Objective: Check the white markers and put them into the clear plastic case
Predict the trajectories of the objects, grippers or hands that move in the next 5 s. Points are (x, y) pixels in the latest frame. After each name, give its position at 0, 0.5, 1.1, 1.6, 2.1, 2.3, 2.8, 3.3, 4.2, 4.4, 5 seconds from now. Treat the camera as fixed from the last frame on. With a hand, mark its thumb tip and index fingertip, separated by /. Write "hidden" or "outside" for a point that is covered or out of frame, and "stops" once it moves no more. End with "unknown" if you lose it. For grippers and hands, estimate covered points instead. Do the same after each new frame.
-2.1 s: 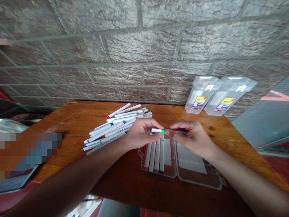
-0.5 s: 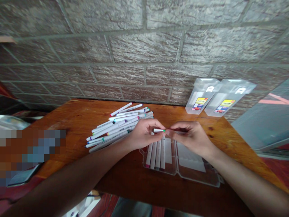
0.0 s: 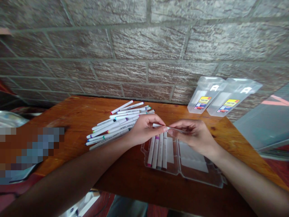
white marker with green band: (171, 128) (168, 123) (166, 120) (165, 119) (165, 120) (166, 120) (165, 119) (166, 117) (174, 114) stops
left hand: (170, 129)/(165, 129) (164, 120)/(161, 122) (160, 114)/(158, 117) (160, 114)/(158, 116) (159, 113)/(158, 115) (159, 113)/(158, 115) (157, 111)/(157, 113) (154, 107)/(158, 111) (157, 113)/(165, 109) (158, 113)/(165, 110) (158, 114)/(164, 112)
right hand: (168, 133)/(167, 131) (174, 124)/(172, 125) (177, 124)/(173, 120) (182, 128)/(173, 119) (183, 129)/(173, 119) (183, 129)/(173, 119) (183, 129)/(174, 118) (176, 122)/(172, 118) (183, 113)/(183, 117) stops

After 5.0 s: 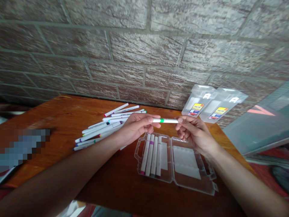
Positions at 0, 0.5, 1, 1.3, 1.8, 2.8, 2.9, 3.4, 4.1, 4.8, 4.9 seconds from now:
white marker with green band: (169, 121) (167, 121) (169, 127) (168, 129) (169, 133) (169, 132) (170, 131) (171, 131) (169, 129) (167, 123) (167, 122)
left hand: (154, 119)/(159, 117) (156, 120)/(159, 119) (160, 128)/(161, 126) (160, 130)/(160, 128) (161, 134)/(162, 133) (162, 134)/(162, 131) (161, 133)/(163, 130) (161, 132)/(163, 130) (160, 128)/(160, 127) (155, 123)/(156, 120) (155, 123)/(155, 120)
right hand: (178, 120)/(177, 124) (177, 121)/(176, 123) (169, 129)/(170, 127) (168, 131)/(168, 130) (164, 134)/(167, 135) (166, 134)/(168, 133) (167, 133)/(168, 132) (167, 133)/(168, 132) (168, 133)/(168, 128) (175, 128)/(175, 123) (176, 128)/(176, 123)

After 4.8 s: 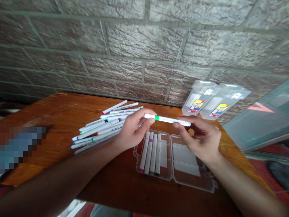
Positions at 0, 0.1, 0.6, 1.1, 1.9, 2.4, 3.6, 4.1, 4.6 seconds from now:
white marker with green band: (167, 120) (167, 119) (164, 116) (162, 114) (162, 114) (166, 120) (173, 121) stops
left hand: (155, 120)/(155, 117) (154, 120)/(155, 117) (152, 115)/(152, 113) (152, 113)/(151, 112) (152, 112)/(151, 112) (155, 117)/(155, 116) (157, 123)/(162, 120) (160, 125)/(164, 116) (157, 119)/(161, 116)
right hand: (175, 125)/(176, 120) (176, 125)/(176, 120) (179, 123)/(178, 115) (182, 122)/(176, 112) (184, 122)/(176, 112) (175, 123)/(173, 119) (178, 117)/(179, 120) (178, 116)/(181, 124) (181, 115)/(180, 119)

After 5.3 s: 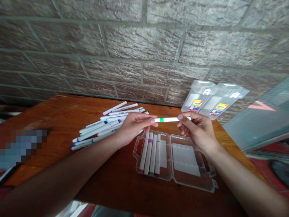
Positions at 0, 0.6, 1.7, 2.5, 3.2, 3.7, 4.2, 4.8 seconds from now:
white marker with green band: (171, 119) (169, 121) (168, 125) (168, 132) (168, 124) (165, 116) stops
left hand: (157, 121)/(159, 117) (157, 123)/(156, 121) (160, 127)/(156, 125) (160, 132)/(158, 132) (156, 120)/(155, 120) (151, 114)/(150, 114) (150, 112)/(152, 111) (148, 112)/(151, 110)
right hand: (178, 116)/(177, 119) (175, 118)/(175, 122) (168, 126)/(169, 125) (163, 133)/(167, 136) (169, 125)/(170, 124) (180, 116)/(179, 114) (183, 115)/(180, 112) (184, 118)/(180, 112)

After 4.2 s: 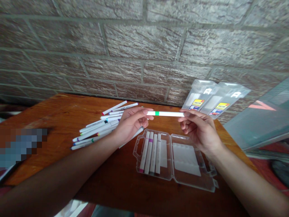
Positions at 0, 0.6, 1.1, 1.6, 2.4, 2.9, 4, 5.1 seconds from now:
white marker with green band: (167, 114) (166, 113) (169, 119) (170, 121) (170, 122) (170, 122) (168, 124) (169, 130)
left hand: (150, 111)/(152, 110) (149, 111)/(152, 109) (152, 115)/(155, 114) (154, 117)/(158, 116) (155, 120)/(161, 117) (156, 121)/(159, 118) (159, 124)/(159, 122) (160, 132)/(161, 132)
right hand: (184, 114)/(181, 111) (185, 117)/(181, 111) (176, 120)/(174, 119) (169, 124)/(170, 121) (173, 123)/(171, 122) (172, 124)/(171, 122) (169, 125)/(168, 125) (164, 132)/(170, 136)

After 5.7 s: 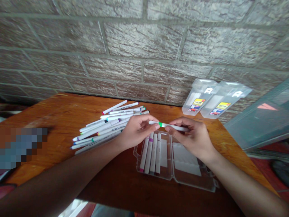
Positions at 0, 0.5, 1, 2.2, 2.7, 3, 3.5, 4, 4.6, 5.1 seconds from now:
white marker with green band: (169, 126) (167, 120) (165, 118) (163, 117) (165, 118) (167, 117) (169, 117) stops
left hand: (161, 126)/(159, 126) (157, 119)/(156, 120) (155, 116)/(154, 118) (153, 114)/(152, 119) (155, 115)/(154, 120) (153, 114)/(156, 113) (151, 115)/(158, 112) (155, 118)/(160, 111) (152, 114)/(158, 115) (154, 119)/(159, 114)
right hand: (166, 129)/(168, 128) (170, 123)/(171, 120) (176, 119)/(174, 116) (183, 119)/(176, 114) (177, 117)/(175, 120) (180, 115)/(178, 119) (180, 114)/(180, 118) (179, 114)/(180, 120) (182, 114)/(181, 118) (182, 113)/(181, 118)

